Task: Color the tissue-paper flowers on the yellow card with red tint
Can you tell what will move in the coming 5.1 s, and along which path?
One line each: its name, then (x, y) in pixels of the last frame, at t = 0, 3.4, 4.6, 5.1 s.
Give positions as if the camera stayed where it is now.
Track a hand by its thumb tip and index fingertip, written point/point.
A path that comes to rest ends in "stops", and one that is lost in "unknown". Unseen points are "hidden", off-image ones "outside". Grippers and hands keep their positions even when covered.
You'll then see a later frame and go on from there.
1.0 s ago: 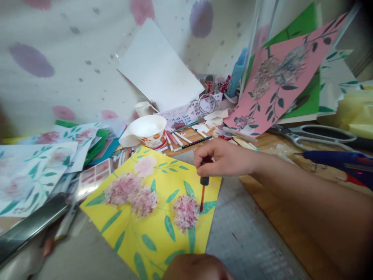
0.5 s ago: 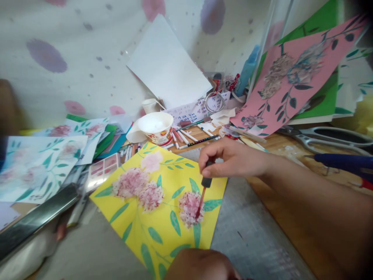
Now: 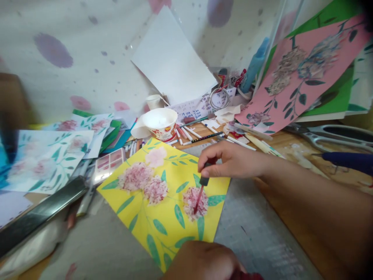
tint applicator wand with black cap: (203, 184) (328, 127) (216, 161) (263, 181)
red tint bottle: (247, 276) hidden (84, 224) (134, 174)
crumpled white tissue: hidden hidden (116, 243) (144, 198)
left hand: outside outside (98, 223)/(111, 214) unknown
right hand: (203, 172)/(204, 173) (358, 127)/(355, 120) (220, 161)/(215, 160) (273, 180)/(273, 189)

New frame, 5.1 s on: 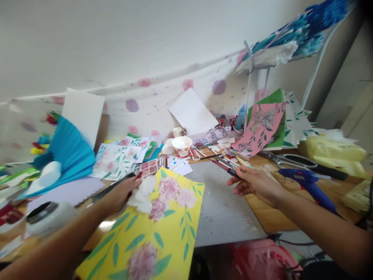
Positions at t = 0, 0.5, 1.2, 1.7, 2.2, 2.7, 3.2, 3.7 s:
yellow card with tissue-paper flowers: (178, 191) (175, 191) (190, 185) stops
tint applicator wand with black cap: (231, 172) (244, 165) (232, 180) (224, 182) (220, 185) (224, 183) (205, 196) (227, 181)
red tint bottle: (169, 170) (186, 155) (207, 211) (204, 208) (202, 206) (199, 204) (198, 210) (200, 204)
crumpled white tissue: (173, 184) (183, 170) (216, 224) (215, 220) (214, 217) (213, 214) (213, 221) (213, 216)
right hand: (234, 171)/(235, 176) (248, 164)/(247, 168) (237, 179)/(234, 178) (227, 180)/(226, 180) (225, 182)/(223, 181) (230, 180)/(227, 178) (211, 198)/(206, 197) (232, 179)/(231, 179)

